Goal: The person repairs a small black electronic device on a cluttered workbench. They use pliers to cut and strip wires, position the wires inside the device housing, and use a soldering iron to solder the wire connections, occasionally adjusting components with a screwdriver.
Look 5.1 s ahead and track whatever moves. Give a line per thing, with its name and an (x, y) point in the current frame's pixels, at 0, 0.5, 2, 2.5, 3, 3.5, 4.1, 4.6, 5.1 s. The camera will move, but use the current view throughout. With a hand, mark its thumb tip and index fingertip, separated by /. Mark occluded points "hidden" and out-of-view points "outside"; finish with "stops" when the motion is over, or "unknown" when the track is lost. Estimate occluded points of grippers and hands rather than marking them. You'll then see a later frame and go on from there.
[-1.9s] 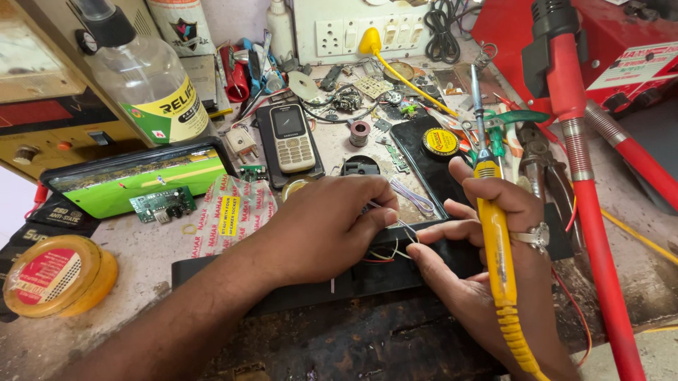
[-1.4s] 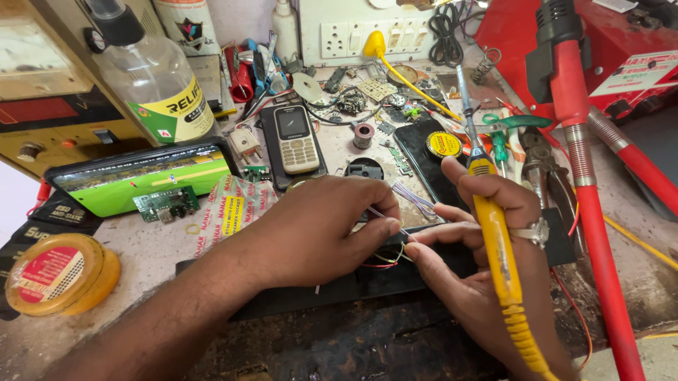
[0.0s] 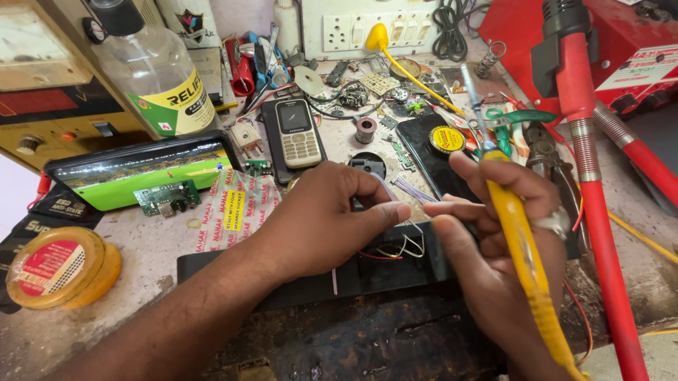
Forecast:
yellow soldering iron: (504, 197) (486, 199) (532, 208) (502, 193) (496, 190) stops
left hand: (407, 213)/(387, 227) (404, 210)/(386, 226) (408, 205)/(391, 222) (407, 210)/(393, 220) (408, 211)/(398, 221) (411, 208)/(397, 217) stops
right hand: (445, 227)/(490, 174) (415, 240)/(456, 169) (441, 238)/(519, 172) (426, 237)/(479, 164) (422, 239)/(477, 163) (420, 231)/(474, 160) stops

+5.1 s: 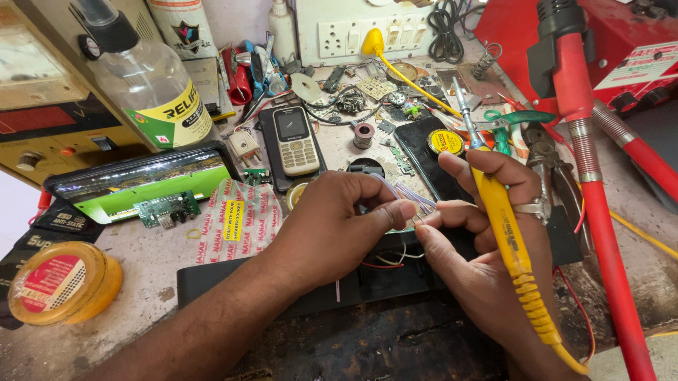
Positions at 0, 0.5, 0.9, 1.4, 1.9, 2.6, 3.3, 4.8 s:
yellow soldering iron: (492, 190) (491, 191) (494, 192) (651, 337) (601, 349) (596, 344) (604, 346) (467, 196)
purple and white ribbon wire: (396, 197) (395, 197) (397, 197) (398, 196) (398, 196) (398, 196) (398, 196) (397, 181)
thin white device wire: (416, 254) (416, 254) (418, 255) (424, 249) (424, 249) (424, 249) (424, 249) (402, 255)
left hand: (411, 211)/(398, 219) (409, 211)/(395, 220) (410, 211)/(397, 220) (409, 211)/(393, 225) (410, 210)/(392, 223) (410, 209)/(392, 222) (411, 208)/(393, 222) (409, 180)/(401, 194)
right hand: (420, 234)/(474, 159) (421, 234)/(474, 159) (422, 231)/(473, 158) (583, 336)/(563, 326) (608, 333)/(575, 336) (605, 331)/(574, 334) (606, 331)/(571, 338) (406, 243)/(425, 198)

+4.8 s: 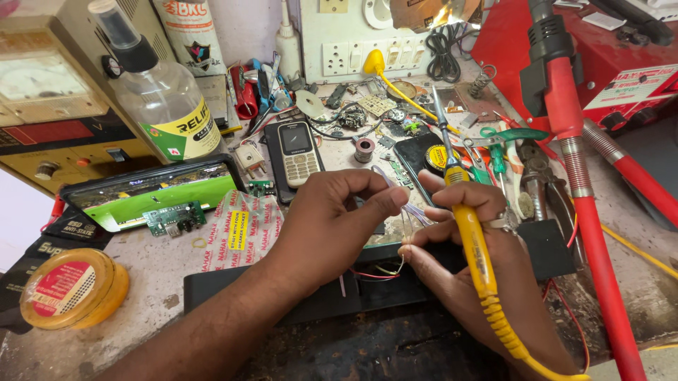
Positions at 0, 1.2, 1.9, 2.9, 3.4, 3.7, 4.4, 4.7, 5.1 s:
yellow soldering iron: (464, 210) (472, 210) (473, 213) (549, 206) hidden (630, 155) (542, 48) (524, 76) (524, 76)
purple and white ribbon wire: (396, 194) (368, 154) (359, 160) (371, 228) (394, 221) (407, 217) (399, 170) (403, 169) (407, 176)
thin white device wire: (400, 267) (395, 266) (394, 266) (416, 260) stops
left hand: (408, 193)/(400, 206) (382, 166)/(382, 174) (347, 118)/(348, 121) (375, 206)/(403, 161) (410, 238)/(426, 209) (401, 203)/(413, 208) (389, 178)/(397, 179) (392, 176)/(397, 181) (399, 183)/(400, 181)
right hand: (405, 255)/(423, 211) (405, 255)/(415, 229) (400, 253)/(415, 239) (454, 204)/(497, 175) (456, 233)/(529, 189) (559, 143)/(590, 97) (505, 59)/(518, 66) (471, 136)/(485, 133) (441, 169)/(434, 161)

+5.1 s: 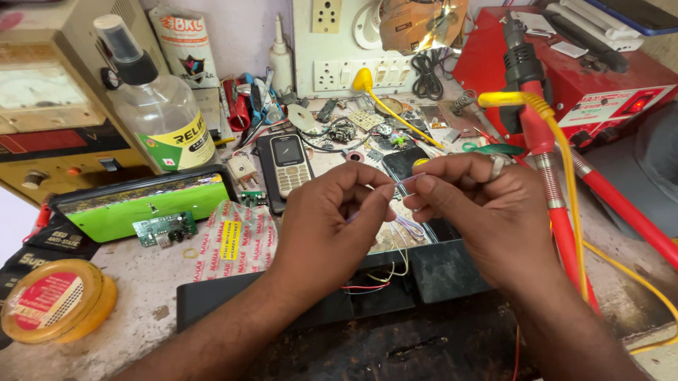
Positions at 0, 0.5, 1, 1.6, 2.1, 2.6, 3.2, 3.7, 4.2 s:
purple and white ribbon wire: (395, 187) (404, 187) (379, 196) (393, 199) (380, 204) (375, 199) (371, 192) (367, 179) (396, 191)
green-handled wire cutter: (477, 151) (477, 151) (477, 151) (477, 151) (477, 151) (459, 165) (464, 171) (461, 163) (438, 106)
small round tin with yellow lid: (422, 164) (422, 164) (422, 164) (422, 164) (422, 164) (415, 185) (402, 197) (402, 197) hidden
left hand: (388, 194)/(388, 193) (395, 194)/(394, 190) (382, 180)/(380, 179) (388, 190)/(386, 192) (378, 189)/(374, 178) (370, 181)/(376, 169) (363, 175)/(366, 171) (356, 165)/(357, 164) (387, 191)/(389, 182)
right hand: (427, 181)/(421, 173) (423, 188)/(414, 181) (436, 178)/(425, 176) (415, 198)/(419, 191) (463, 205)/(483, 133) (471, 207)/(453, 138) (467, 202)/(458, 160) (456, 166)/(455, 147) (454, 103)/(464, 91)

